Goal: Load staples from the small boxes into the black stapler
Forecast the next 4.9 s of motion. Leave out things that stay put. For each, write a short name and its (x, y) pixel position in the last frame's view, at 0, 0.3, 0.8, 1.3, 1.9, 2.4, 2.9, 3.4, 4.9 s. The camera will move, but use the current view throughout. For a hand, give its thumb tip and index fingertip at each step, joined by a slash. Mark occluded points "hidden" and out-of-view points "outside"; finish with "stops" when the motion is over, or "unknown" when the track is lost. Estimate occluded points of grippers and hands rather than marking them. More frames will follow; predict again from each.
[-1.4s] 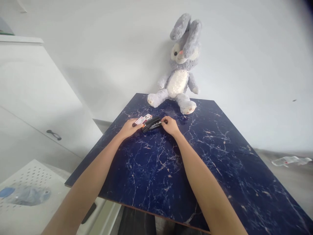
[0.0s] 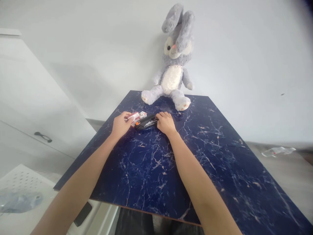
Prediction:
black stapler: (147, 123) (148, 123) (148, 123) (148, 123) (148, 123) (148, 123) (148, 123) (148, 123) (141, 119)
red and white staple box: (134, 118) (132, 113) (136, 111) (139, 114) (140, 117) (141, 117) (140, 115) (142, 114) (119, 122)
silver strip of staples: hidden hidden (165, 114) (157, 103) (148, 110) hidden hidden hidden hidden
left hand: (132, 119)/(132, 116) (130, 115)/(130, 113) (133, 114)/(133, 110) (135, 115)/(134, 113) (137, 116)/(136, 115) (138, 117)/(137, 115) (136, 116)/(136, 112) (135, 117)/(137, 111) (140, 124)/(137, 114)
right hand: (160, 121)/(156, 119) (163, 118)/(160, 116) (166, 111)/(167, 111) (158, 104)/(159, 103) (148, 111)/(149, 109) (145, 109)/(148, 109) (147, 107)/(147, 108) (146, 110)/(144, 109) (149, 124)/(153, 110)

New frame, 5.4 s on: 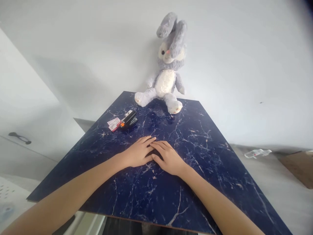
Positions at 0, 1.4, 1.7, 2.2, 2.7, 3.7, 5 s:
black stapler: (129, 120) (130, 120) (130, 119) (134, 118) (155, 149) stops
red and white staple box: (114, 124) hidden hidden (116, 118) (134, 142) (138, 149) (132, 152)
small white box with black picture: (129, 113) (129, 113) (129, 112) (141, 123) (157, 140) stops
left hand: (155, 156)/(159, 146) (131, 125)/(127, 116) (131, 129)/(128, 115) (133, 126)/(136, 113) (148, 160)/(159, 140) (138, 154)/(142, 148) (137, 141)/(134, 144)
right hand: (154, 155)/(149, 144) (154, 154)/(150, 148) (155, 153)/(150, 148) (155, 153)/(151, 147) (164, 149)/(158, 139) (160, 153)/(157, 142) (160, 153)/(156, 143)

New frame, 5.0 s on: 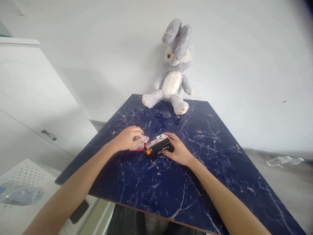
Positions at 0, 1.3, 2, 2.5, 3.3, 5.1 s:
left hand: (143, 139)/(140, 141) (145, 140)/(149, 137) (144, 147)/(152, 142) (151, 149)/(152, 145) (151, 147)/(153, 143) (127, 206)/(129, 209)
right hand: (165, 151)/(161, 141) (165, 151)/(160, 143) (165, 151)/(163, 143) (171, 149)/(175, 150) (176, 150)/(177, 149) unknown

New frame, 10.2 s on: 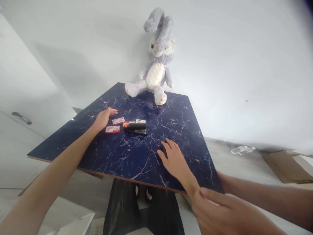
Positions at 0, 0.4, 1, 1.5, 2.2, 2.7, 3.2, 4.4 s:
left hand: (111, 106)/(118, 112) (110, 109)/(118, 115) (114, 121)/(117, 116) (114, 116)/(119, 116) (107, 119)/(113, 119) (116, 117)/(122, 117) (120, 119)/(125, 118) (123, 118)/(128, 118)
right hand: (159, 150)/(161, 141) (174, 172)/(170, 164) (182, 155)/(180, 148) (178, 153)/(176, 147) (175, 156)/(175, 150) (169, 145)/(169, 140) (150, 131)/(147, 123) (140, 132)/(142, 129)

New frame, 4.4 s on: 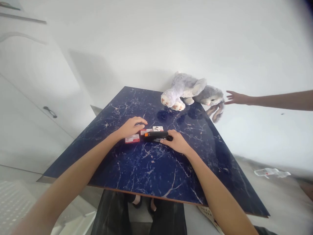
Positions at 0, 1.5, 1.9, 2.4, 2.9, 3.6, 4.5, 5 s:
red and white staple box: (132, 138) (134, 140) (152, 136) (154, 136) (150, 132) (150, 133) (150, 136) (149, 139)
left hand: (144, 126)/(148, 126) (128, 145)/(130, 139) (147, 142)/(151, 130) (149, 135)/(152, 131) (146, 130)/(147, 128) (146, 131)/(148, 129) (144, 138)/(148, 134) (142, 139)/(145, 134)
right hand: (162, 140)/(163, 137) (164, 141)/(166, 141) (161, 142)/(161, 130) (157, 143)/(158, 132) (164, 139)/(161, 135) (173, 130)/(173, 131) (169, 137)/(167, 133) (167, 141)/(166, 135)

